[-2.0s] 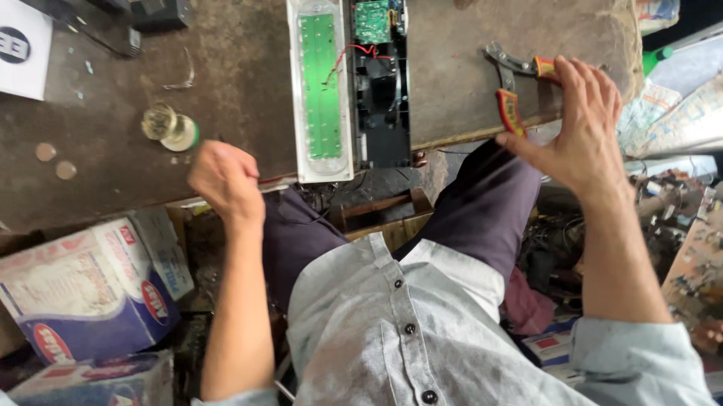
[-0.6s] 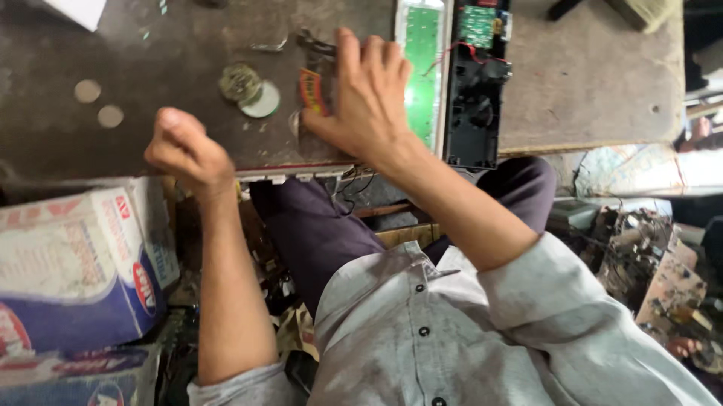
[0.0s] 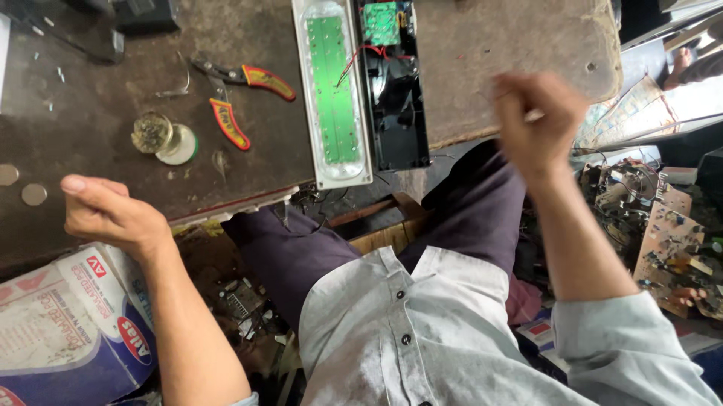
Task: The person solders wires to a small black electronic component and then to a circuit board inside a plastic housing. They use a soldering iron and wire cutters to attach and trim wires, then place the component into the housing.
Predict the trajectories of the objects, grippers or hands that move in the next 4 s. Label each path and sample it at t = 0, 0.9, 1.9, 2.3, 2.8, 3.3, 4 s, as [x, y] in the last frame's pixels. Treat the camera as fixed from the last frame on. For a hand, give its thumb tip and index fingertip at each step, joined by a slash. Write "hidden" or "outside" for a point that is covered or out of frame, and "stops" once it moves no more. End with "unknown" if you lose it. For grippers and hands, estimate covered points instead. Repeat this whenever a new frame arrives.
wire cutters with red and yellow handles: [234, 92] [234, 92] [234, 92] [234, 92] [234, 92] [226, 93] [570, 201]
small black battery with red wire: hidden outside [462, 10] [462, 101] [442, 94] [448, 96] [448, 96]
left hand: [71, 185]/[116, 197] [82, 202]/[128, 213] [78, 172]/[105, 196] [76, 162]/[102, 187] [63, 142]/[95, 170] [224, 117]/[201, 128] [521, 192]/[521, 180]
right hand: [506, 76]/[494, 75] [561, 27]/[562, 19] [441, 31]/[466, 4] [440, 109]/[468, 78] [427, 106]/[471, 63] [499, 177]/[515, 161] [640, 220]/[533, 154]

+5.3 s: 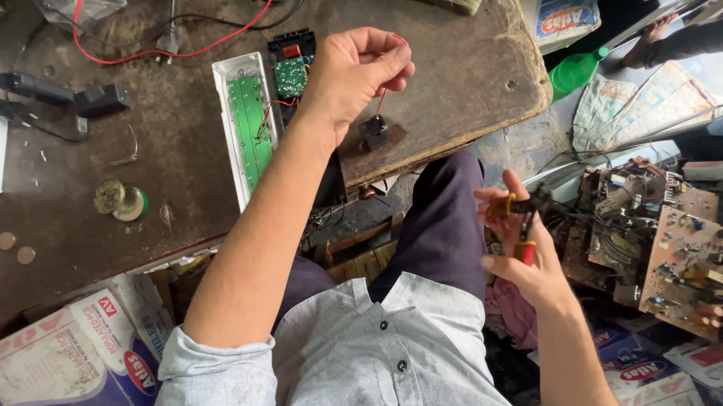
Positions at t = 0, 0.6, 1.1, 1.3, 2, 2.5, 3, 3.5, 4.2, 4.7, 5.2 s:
wire cutters with red and yellow handles: [521, 220] [470, 125] [445, 96] [441, 98] [440, 115] [439, 132] [440, 107] [441, 105] [429, 129] [471, 76] [456, 81]
left hand: [407, 50]/[404, 53] [395, 59]/[402, 69] [400, 76]/[409, 76] [403, 75]/[410, 78] [408, 82]/[414, 90] [408, 86]/[413, 93] [405, 82]/[410, 83] [406, 85]/[408, 97] [403, 74]/[410, 88] [403, 64]/[414, 75] [393, 59]/[408, 70]
right hand: [489, 260]/[503, 173] [469, 162]/[496, 78] [441, 135]/[468, 52] [439, 138]/[462, 58] [440, 152]/[427, 127] [462, 133]/[400, 152] [430, 138]/[449, 78] [438, 135]/[456, 78] [423, 131]/[384, 134] [449, 106]/[495, 34] [434, 102]/[483, 39]

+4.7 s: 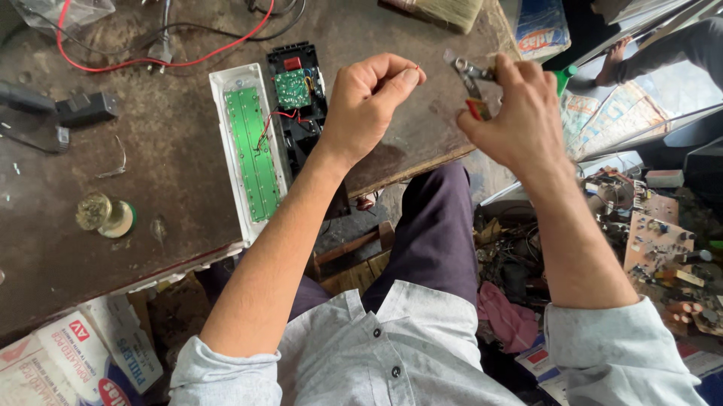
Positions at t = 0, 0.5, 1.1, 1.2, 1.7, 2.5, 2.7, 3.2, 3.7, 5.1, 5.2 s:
wire cutters with red and yellow handles: [476, 83] [458, 88] [471, 87] stops
small black battery with red wire: hidden hidden [371, 129] [371, 129] [371, 129] [380, 131] [384, 130] [385, 124] [380, 126] [377, 128] [372, 130]
small round tin of soldering flux: [94, 211] [94, 211] [94, 211] [94, 211] [94, 211] [243, 112] [305, 78] [336, 64] [343, 74] [335, 77] [296, 93]
left hand: [414, 71]/[423, 81] [405, 66]/[418, 77] [377, 68]/[358, 35] [321, 115]/[289, 75] [108, 211]/[6, 228] [267, 130]/[156, 78] [330, 95]/[241, 20] [351, 93]/[298, 16] [359, 99]/[323, 36] [348, 94]/[327, 26] [320, 117]/[262, 54]
right hand: [455, 112]/[497, 44] [438, 109]/[483, 49] [461, 97]/[488, 51] [468, 111]/[495, 75] [464, 156]/[475, 138] [393, 61]/[404, 43] [386, 50]/[393, 39] [382, 52]/[381, 58] [362, 50]/[369, 59] [368, 72]/[373, 76] [369, 75]/[373, 70]

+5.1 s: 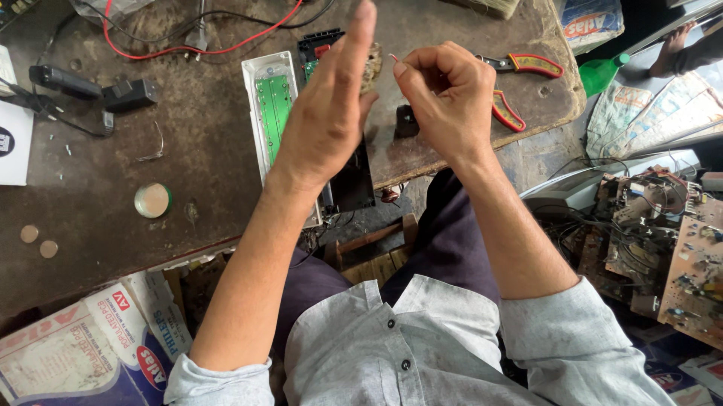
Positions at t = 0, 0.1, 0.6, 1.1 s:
small black battery with red wire: [407, 121] [401, 122] [399, 133] [399, 133]
small round tin of soldering flux: [369, 68] [329, 83] [99, 226] [59, 261]
left hand: [380, 84]/[365, 14] [350, 107]/[298, 41] [130, 219]/[20, 235] [274, 218]/[231, 201]
right hand: [402, 63]/[406, 67] [403, 66]/[407, 61] [507, 222]/[513, 213] [387, 166]/[384, 160]

